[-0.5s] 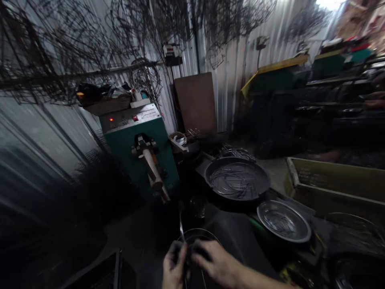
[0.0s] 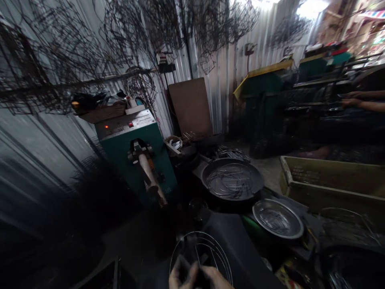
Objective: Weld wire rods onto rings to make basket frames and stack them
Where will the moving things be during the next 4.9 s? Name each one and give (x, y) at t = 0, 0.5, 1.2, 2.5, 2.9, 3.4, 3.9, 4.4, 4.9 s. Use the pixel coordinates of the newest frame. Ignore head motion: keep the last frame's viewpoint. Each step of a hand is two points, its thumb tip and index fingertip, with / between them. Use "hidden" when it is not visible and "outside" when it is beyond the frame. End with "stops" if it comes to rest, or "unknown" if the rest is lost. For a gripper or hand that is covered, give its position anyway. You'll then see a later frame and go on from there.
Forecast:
round wire basket frame: (200, 261) (198, 267) outside (201, 280) (199, 273) (198, 270) (199, 269) (198, 269) (195, 267)
right hand: outside/(187, 281) (204, 220)/(196, 208) (190, 229)/(187, 223) (175, 207)/(180, 209) (174, 206)/(179, 206) (173, 206)/(177, 205) (173, 205)/(177, 204) (172, 205)/(176, 204) (170, 206)/(175, 206)

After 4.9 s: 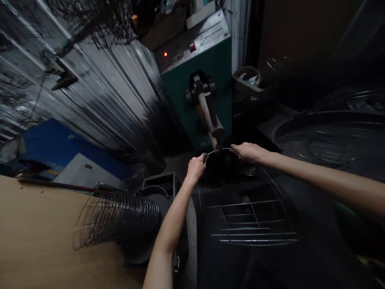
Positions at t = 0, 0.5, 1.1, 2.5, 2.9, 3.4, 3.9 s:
round wire basket frame: (247, 204) (248, 203) (256, 214) (224, 165) (215, 168) (212, 167) (213, 165)
left hand: (207, 156)/(207, 156) (211, 155)/(211, 155) (203, 172)/(205, 167) (200, 170)/(204, 173) (193, 173)/(198, 178) stops
right hand: (228, 149)/(232, 151) (233, 148)/(239, 154) (254, 158)/(251, 162) (296, 173)/(295, 176) (235, 159)/(236, 160) (226, 157)/(228, 157) (225, 155)/(228, 156)

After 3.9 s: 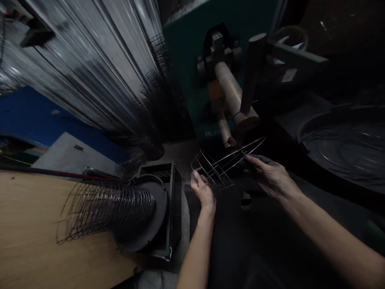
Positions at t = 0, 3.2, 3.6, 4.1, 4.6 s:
left hand: (194, 170)/(201, 173) (194, 171)/(198, 173) (191, 171)/(197, 174) (191, 166)/(196, 169) (191, 161)/(196, 165)

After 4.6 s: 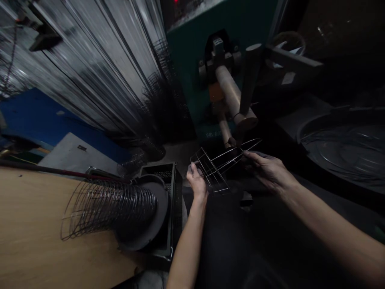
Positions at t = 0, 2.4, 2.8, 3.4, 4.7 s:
round wire basket frame: hidden hidden hidden (378, 148) outside

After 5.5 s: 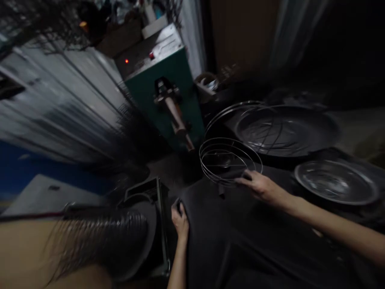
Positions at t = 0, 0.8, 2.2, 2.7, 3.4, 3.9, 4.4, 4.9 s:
round wire basket frame: (238, 146) (213, 185) (214, 183) (215, 182) (228, 210) (231, 222) (232, 218) (235, 223)
left hand: (181, 204)/(180, 200) (187, 169)/(186, 160) (195, 175)/(191, 171) (192, 164)/(193, 167) (190, 171)/(192, 164) (195, 179)/(198, 172) (200, 177)/(202, 172) (198, 179)/(201, 173)
right hand: (249, 183)/(234, 180) (239, 172)/(233, 158) unknown

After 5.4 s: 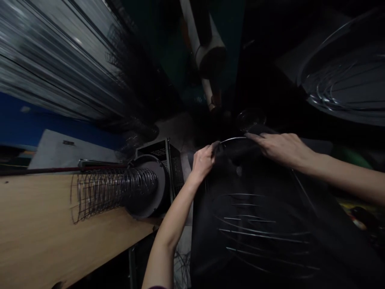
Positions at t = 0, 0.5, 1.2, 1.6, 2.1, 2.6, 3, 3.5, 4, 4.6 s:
round wire basket frame: (260, 213) (254, 209) (249, 191) (249, 189) (249, 184) (250, 185) (248, 186) (246, 186) stops
left hand: (216, 149)/(221, 142) (214, 142)/(216, 136) (208, 119)/(210, 118) (205, 121)/(211, 114) (207, 113)/(208, 111) (207, 112)/(209, 109) (205, 113)/(205, 114) (204, 113)/(204, 114) (202, 112)/(201, 115) (204, 120)/(206, 119)
right hand: (259, 143)/(245, 132) (251, 135)/(241, 128) (236, 113)/(232, 107) (236, 113)/(232, 110) (232, 108)/(227, 100) (231, 106)/(227, 102) (230, 106)/(225, 103) (227, 104)/(229, 109) (225, 103)/(226, 110) (259, 119)/(258, 126)

